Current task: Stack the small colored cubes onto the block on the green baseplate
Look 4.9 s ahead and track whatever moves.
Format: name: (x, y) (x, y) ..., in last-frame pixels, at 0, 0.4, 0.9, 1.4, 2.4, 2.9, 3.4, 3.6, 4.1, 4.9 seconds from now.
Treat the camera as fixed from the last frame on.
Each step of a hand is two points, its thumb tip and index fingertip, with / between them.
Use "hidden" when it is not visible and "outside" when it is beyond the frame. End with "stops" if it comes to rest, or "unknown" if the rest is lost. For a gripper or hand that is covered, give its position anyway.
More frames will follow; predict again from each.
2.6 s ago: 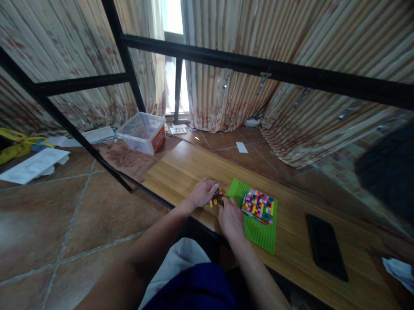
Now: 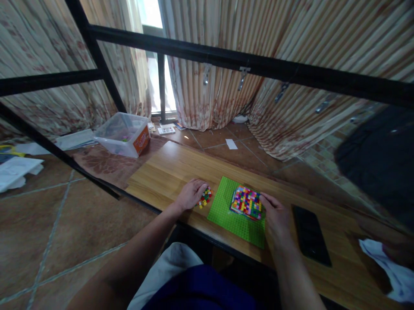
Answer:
small colored cube: hidden hidden hidden (208, 196) (272, 201) (263, 195) (262, 195) (261, 195) (261, 197) hidden
right hand: (261, 196)/(260, 194) (259, 197)/(259, 195) (245, 198)/(241, 194) (210, 198)/(204, 197) (274, 202)/(272, 199) (265, 197)/(259, 193) (264, 197)/(259, 187) (263, 197)/(259, 188) (261, 199)/(262, 188) (212, 196)/(208, 197)

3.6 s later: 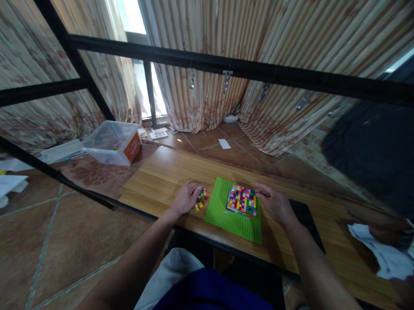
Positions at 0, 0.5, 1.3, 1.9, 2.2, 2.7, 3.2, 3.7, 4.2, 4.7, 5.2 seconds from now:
small colored cube: hidden hidden hidden (206, 197) (215, 196) (260, 199) (255, 194) (258, 194) (255, 192) (256, 192) hidden
left hand: (203, 187)/(206, 191) (202, 188)/(206, 192) (202, 187)/(206, 194) (190, 179)/(196, 177) (191, 180)/(197, 178) (193, 180)/(197, 179) stops
right hand: (257, 194)/(253, 185) (255, 196)/(256, 185) (207, 198)/(204, 199) (208, 198)/(203, 202) (219, 199)/(211, 196) (262, 201)/(258, 199) (256, 195)/(253, 195) (260, 195)/(256, 194) (256, 190)/(251, 192) (258, 191)/(254, 193) (210, 195)/(206, 194)

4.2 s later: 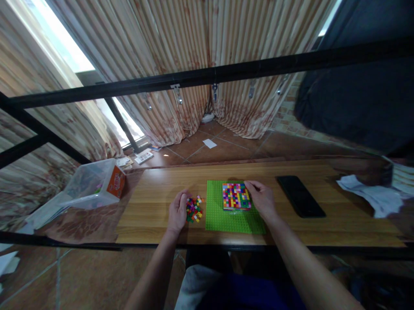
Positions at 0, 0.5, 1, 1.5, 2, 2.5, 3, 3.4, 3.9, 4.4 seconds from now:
small orange cube: hidden hidden hidden (203, 200) (228, 189) (223, 190) stops
right hand: (245, 182)/(243, 184) (247, 183)/(246, 184) (205, 203)/(202, 203) (204, 200)/(203, 203) (230, 191)/(227, 191) (225, 190)/(223, 192) (226, 190)/(224, 187) stops

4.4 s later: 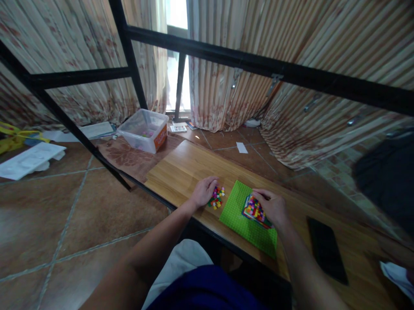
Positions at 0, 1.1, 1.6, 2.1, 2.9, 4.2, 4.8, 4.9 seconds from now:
small white cube: hidden (222, 191) (263, 199) (256, 195) (259, 194) hidden hidden hidden
right hand: (253, 192)/(252, 192) (224, 193)/(219, 193) (265, 202)/(260, 200) (260, 197)/(257, 196) (261, 193)/(260, 193) (228, 191)/(222, 185) (222, 194)/(220, 194) (221, 195)/(220, 195)

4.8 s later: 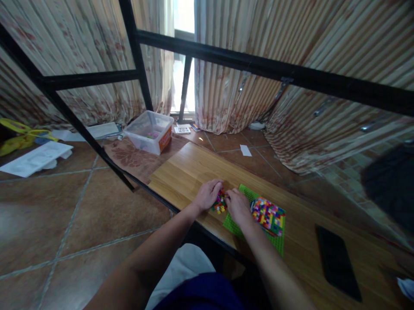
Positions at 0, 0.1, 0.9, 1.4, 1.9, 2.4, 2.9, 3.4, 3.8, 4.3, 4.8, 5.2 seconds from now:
small colored cube: (226, 195) (225, 196) (260, 205) (266, 203) (265, 203) (272, 199) (264, 199) (268, 200) hidden hidden hidden hidden
small red cube: hidden hidden hidden hidden hidden hidden hidden hidden hidden hidden (223, 206) (236, 208)
right hand: (226, 198)/(224, 197) (225, 199)/(224, 199) (263, 207)/(258, 204) (270, 206)/(263, 203) (266, 202)/(263, 203) (274, 201)/(272, 198) (265, 199)/(263, 199) (268, 201)/(267, 197) (230, 211)/(224, 208) (227, 209)/(222, 210) (224, 207)/(221, 208) (239, 210)/(235, 209)

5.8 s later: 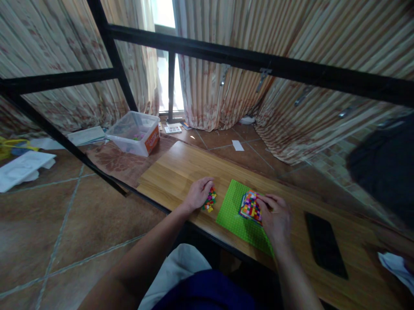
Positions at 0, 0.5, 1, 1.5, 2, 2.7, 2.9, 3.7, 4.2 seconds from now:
small pink cube: hidden hidden hidden hidden hidden hidden hidden (216, 206) (243, 206)
right hand: (260, 199)/(257, 197) (259, 200)/(258, 197) (261, 204)/(260, 199) (259, 205)/(257, 198) (258, 204)/(255, 198) (228, 215)/(225, 210) (209, 215)/(212, 210) (217, 209)/(214, 203) (245, 210)/(242, 206)

